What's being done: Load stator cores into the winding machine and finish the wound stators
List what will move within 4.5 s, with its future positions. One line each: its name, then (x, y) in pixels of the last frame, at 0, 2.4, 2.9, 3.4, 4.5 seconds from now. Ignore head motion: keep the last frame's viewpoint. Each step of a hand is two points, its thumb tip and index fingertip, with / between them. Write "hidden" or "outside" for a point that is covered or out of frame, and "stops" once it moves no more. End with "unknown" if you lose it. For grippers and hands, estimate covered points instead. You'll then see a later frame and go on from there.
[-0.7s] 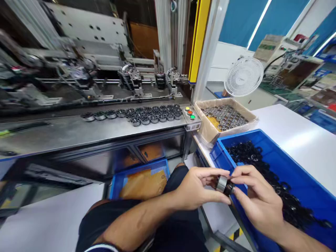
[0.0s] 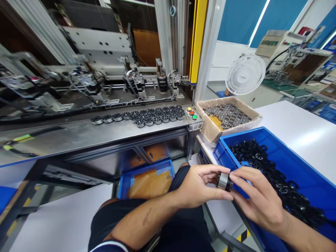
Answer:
steel stator core: hidden hidden hidden (208, 161) (225, 181)
black plastic end cap: hidden (245, 174) (243, 170) (239, 164) (231, 183)
left hand: (232, 208)/(229, 174) (219, 113)/(217, 108) (224, 112)/(221, 108) (214, 180)/(214, 158) (234, 206)/(231, 174)
right hand: (235, 188)/(231, 180) (248, 179)/(243, 177) unknown

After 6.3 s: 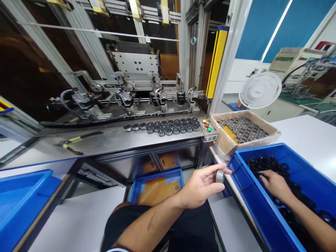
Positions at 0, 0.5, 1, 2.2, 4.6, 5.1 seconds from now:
steel stator core: (220, 176) (243, 200) (240, 197) (238, 196) hidden hidden
black plastic end cap: (216, 176) (237, 197) (235, 195) hidden hidden hidden
left hand: (228, 190)/(229, 165) (253, 229)/(251, 193) (252, 223)/(247, 190) (250, 216)/(250, 186) (244, 131)/(239, 129) (239, 206)/(236, 178)
right hand: (262, 174)/(259, 175) (255, 203)/(250, 197) (254, 205)/(250, 193) (253, 209)/(247, 197) unknown

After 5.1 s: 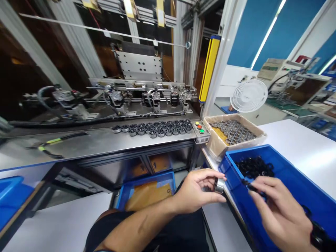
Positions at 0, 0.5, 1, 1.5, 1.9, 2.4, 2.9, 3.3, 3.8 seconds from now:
steel stator core: (220, 185) (230, 201) (229, 199) (230, 199) (219, 182) (214, 183) (231, 201) (228, 198) (228, 199)
black plastic end cap: (251, 187) (236, 203) (234, 203) (232, 204) (216, 185) (210, 183) (226, 200) (223, 196) (223, 198)
black plastic end cap: hidden hidden hidden hidden hidden (259, 176) (237, 205) (234, 201) (234, 202)
left hand: (228, 206)/(225, 179) (237, 227)/(236, 193) (235, 224)/(234, 191) (234, 210)/(241, 195) (225, 191)/(224, 181) (221, 197)/(221, 177) (240, 233)/(237, 195) (237, 225)/(233, 191) (237, 229)/(234, 192)
right hand: (254, 191)/(253, 185) (242, 211)/(241, 207) (240, 208)/(236, 197) (234, 205)/(232, 185) (261, 173)/(261, 171) (257, 172)/(259, 174) (243, 204)/(238, 198) (240, 208)/(236, 195) (239, 207)/(234, 197)

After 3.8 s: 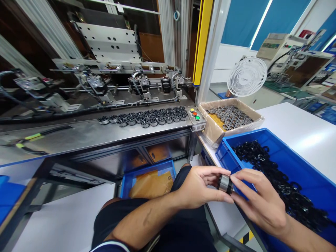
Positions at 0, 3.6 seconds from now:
steel stator core: (224, 183) (178, 166)
left hand: (233, 210)/(230, 176) (184, 172)/(182, 160)

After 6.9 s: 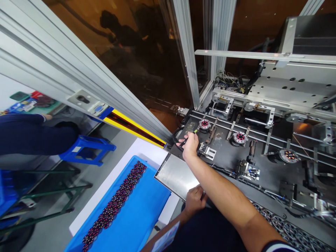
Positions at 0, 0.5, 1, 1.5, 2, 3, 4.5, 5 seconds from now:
green and black pliers: (193, 134) (211, 156) (231, 156) (234, 155) (294, 189) (303, 213) outside outside
right hand: (190, 129)/(187, 131) (207, 161)/(207, 147) (230, 154)/(228, 152) (229, 151)/(227, 153) (294, 194)/(283, 182) (316, 224)/(292, 200) outside outside

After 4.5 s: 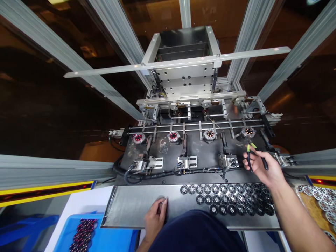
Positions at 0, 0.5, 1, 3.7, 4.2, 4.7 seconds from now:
green and black pliers: (252, 151) (257, 172) (163, 207) hidden (171, 202) (171, 202)
red wound stator: (139, 138) (139, 138) (139, 138) (125, 211) (135, 219) hidden
red wound stator: (174, 136) (174, 136) (174, 136) (140, 211) hidden hidden
left hand: (167, 202)/(165, 200) (167, 203)/(165, 201) (161, 210)/(172, 220) (132, 207)/(134, 206) (144, 195)/(146, 186) (207, 140)/(210, 133)
right hand: (256, 151)/(250, 149) (263, 180)/(250, 166) (153, 228)/(156, 215) (144, 216)/(142, 216) (203, 170)/(197, 165) (252, 135)/(247, 132)

